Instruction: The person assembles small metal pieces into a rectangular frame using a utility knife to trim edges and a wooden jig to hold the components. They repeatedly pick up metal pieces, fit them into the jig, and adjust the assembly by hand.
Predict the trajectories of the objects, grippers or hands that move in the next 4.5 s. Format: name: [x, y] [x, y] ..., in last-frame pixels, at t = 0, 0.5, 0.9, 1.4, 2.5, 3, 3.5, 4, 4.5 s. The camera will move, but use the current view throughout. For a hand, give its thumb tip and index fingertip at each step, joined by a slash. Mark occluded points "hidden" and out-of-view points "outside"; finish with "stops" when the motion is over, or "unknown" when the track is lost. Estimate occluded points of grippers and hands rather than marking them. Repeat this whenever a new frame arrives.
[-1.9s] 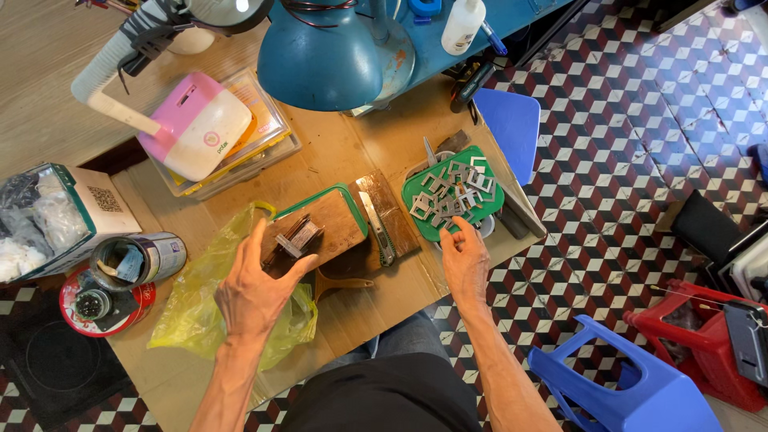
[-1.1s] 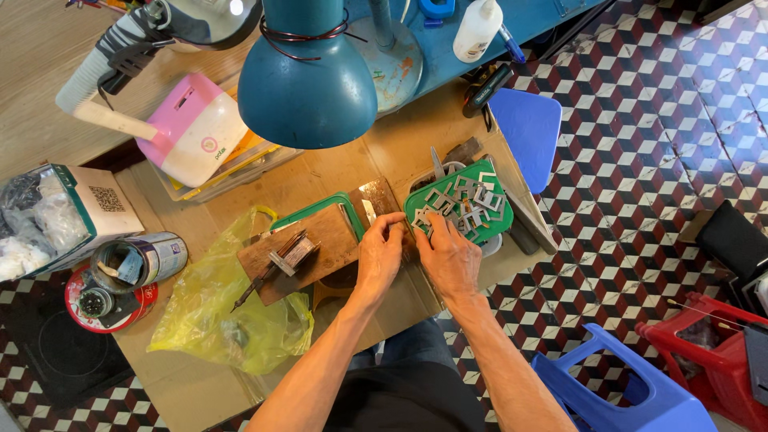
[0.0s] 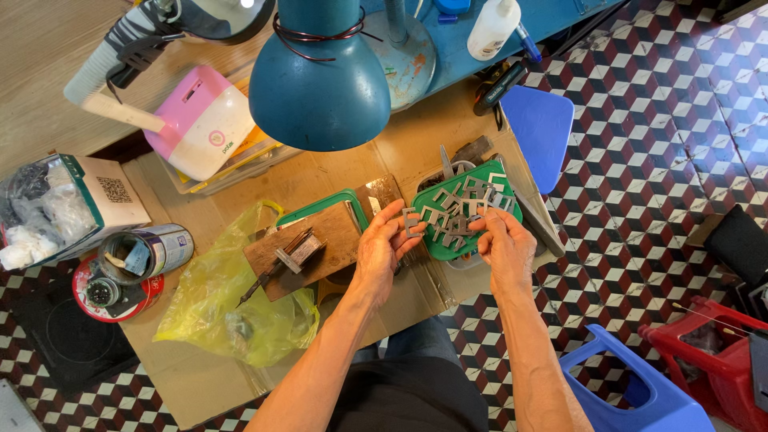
E-shaped metal lamination: [412, 222] [408, 234] [389, 229] [390, 188] [365, 176] [347, 249] [338, 254] stops
E-shaped metal lamination: [473, 208] [471, 215] [433, 215] hidden hidden hidden hidden hidden hidden
left hand: [390, 221]/[400, 204] [396, 234]/[402, 220] [384, 240]/[388, 225] [388, 204]/[384, 188] [366, 194]/[362, 178] [335, 301]/[325, 286] [413, 268]/[410, 254] [447, 209]/[431, 184] [447, 200]/[430, 189]
right hand: [491, 213]/[479, 211] [488, 218]/[482, 216] [436, 217]/[435, 215] [400, 185]/[391, 177] [371, 172]/[363, 168] [354, 240]/[353, 244] [437, 218]/[434, 214] [511, 203]/[515, 194] [515, 204]/[517, 194]

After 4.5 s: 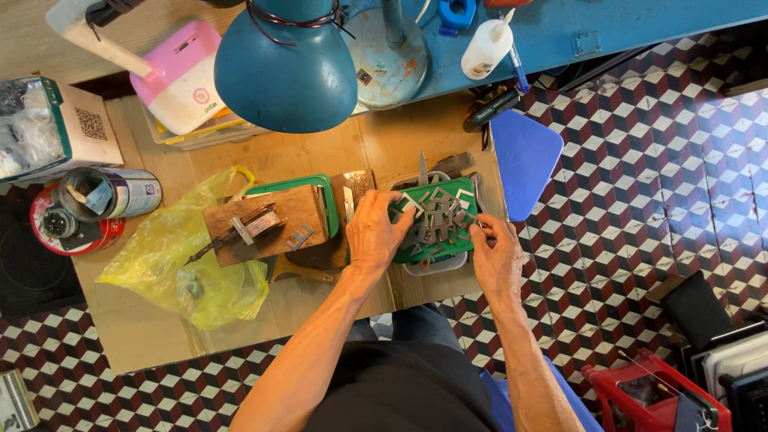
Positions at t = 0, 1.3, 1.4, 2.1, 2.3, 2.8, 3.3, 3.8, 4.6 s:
E-shaped metal lamination: [409, 204] [381, 251] [380, 246] [376, 253] [378, 251] [381, 250] [380, 253] [400, 235] [353, 226]
left hand: [410, 211]/[395, 197] [382, 256]/[369, 245] [382, 252]/[368, 240] [379, 257]/[365, 246] [382, 257]/[368, 244] [383, 259]/[371, 245] [383, 261]/[369, 247] [409, 242]/[396, 227] [359, 240]/[350, 217]
right hand: [474, 228]/[479, 218] [449, 260]/[450, 251] [434, 263]/[437, 249] [442, 228]/[434, 231] [447, 225]/[439, 238] [435, 237]/[434, 225] [417, 247]/[419, 237] [431, 244]/[433, 238] [365, 245]/[368, 236]

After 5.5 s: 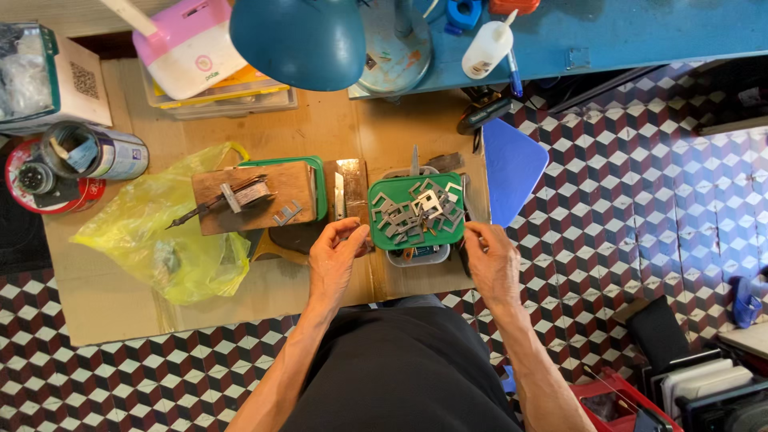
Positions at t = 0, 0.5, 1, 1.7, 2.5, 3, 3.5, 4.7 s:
E-shaped metal lamination: [366, 241] [373, 249] [375, 251] [376, 252] [377, 252] [375, 251] [374, 251] [364, 246]
left hand: [362, 231]/[359, 223] [369, 241]/[365, 230] [375, 246]/[372, 237] [377, 246]/[374, 236] [379, 246]/[375, 235] [377, 246]/[374, 236] [375, 244]/[373, 235] [362, 235]/[354, 223]
right hand: [470, 231]/[470, 223] [441, 232]/[446, 225] [437, 236]/[440, 227] [447, 235]/[451, 226] [455, 212]/[459, 199] [453, 214]/[455, 199] [452, 221]/[458, 212] [455, 225]/[458, 215]

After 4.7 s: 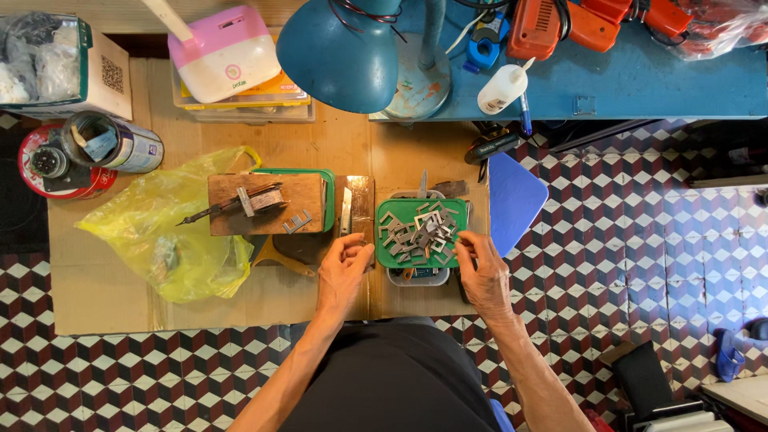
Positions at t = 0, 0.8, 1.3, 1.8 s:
left hand: [369, 249]/[362, 236] [356, 255]/[364, 245] [354, 257]/[360, 248] [372, 254]/[373, 245]
right hand: [460, 247]/[464, 238] [424, 216]/[421, 210] [403, 237]/[403, 227] [413, 258]/[418, 240]

